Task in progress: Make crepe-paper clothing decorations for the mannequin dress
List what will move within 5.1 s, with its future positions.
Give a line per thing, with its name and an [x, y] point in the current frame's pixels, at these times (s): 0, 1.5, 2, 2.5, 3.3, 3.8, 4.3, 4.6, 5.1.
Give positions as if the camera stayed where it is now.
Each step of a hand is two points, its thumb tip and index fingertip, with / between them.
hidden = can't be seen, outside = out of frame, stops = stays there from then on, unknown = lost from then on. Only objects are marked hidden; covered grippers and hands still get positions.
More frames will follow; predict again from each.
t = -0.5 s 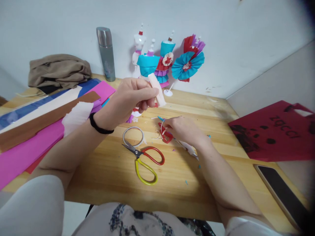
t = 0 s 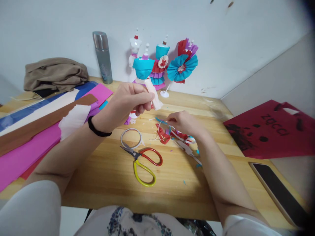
folded pale pink crepe paper piece: [153, 94] [155, 106] [156, 106] [159, 112] [162, 119] [161, 119] [160, 118] [161, 121] [159, 125]
left hand: [153, 96]/[148, 108] [158, 109]/[151, 117] [159, 109]/[153, 117] [159, 114]/[153, 123] [160, 123]/[156, 130] [160, 120]/[157, 129] [160, 121]/[156, 128] [160, 124]/[156, 133] [156, 127]/[151, 134]
right hand: [169, 121]/[168, 125] [175, 105]/[176, 112] [177, 102]/[185, 117] [176, 109]/[175, 116] [181, 103]/[176, 108] [177, 109]/[179, 116] [178, 104]/[173, 106] [168, 114]/[164, 108] [159, 120]/[164, 125]

